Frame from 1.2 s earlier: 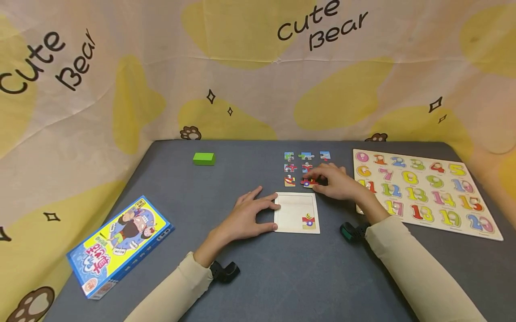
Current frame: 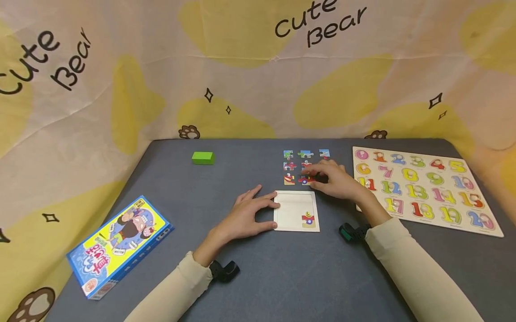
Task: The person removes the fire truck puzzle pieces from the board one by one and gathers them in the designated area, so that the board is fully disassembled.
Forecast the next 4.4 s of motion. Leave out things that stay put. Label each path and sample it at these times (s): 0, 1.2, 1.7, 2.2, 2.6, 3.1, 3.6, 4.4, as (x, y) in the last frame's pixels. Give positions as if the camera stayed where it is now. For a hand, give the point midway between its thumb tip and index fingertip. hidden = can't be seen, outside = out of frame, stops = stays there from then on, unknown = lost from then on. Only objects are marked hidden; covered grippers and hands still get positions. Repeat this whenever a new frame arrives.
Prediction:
red and yellow corner jigsaw piece: (308, 220) (308, 220) (309, 219) (308, 219) (307, 218) (308, 220) (308, 220) (320, 196)
right hand: (304, 180) (301, 217) (303, 221) (303, 221) (303, 223) (302, 224) (303, 224) (315, 199)

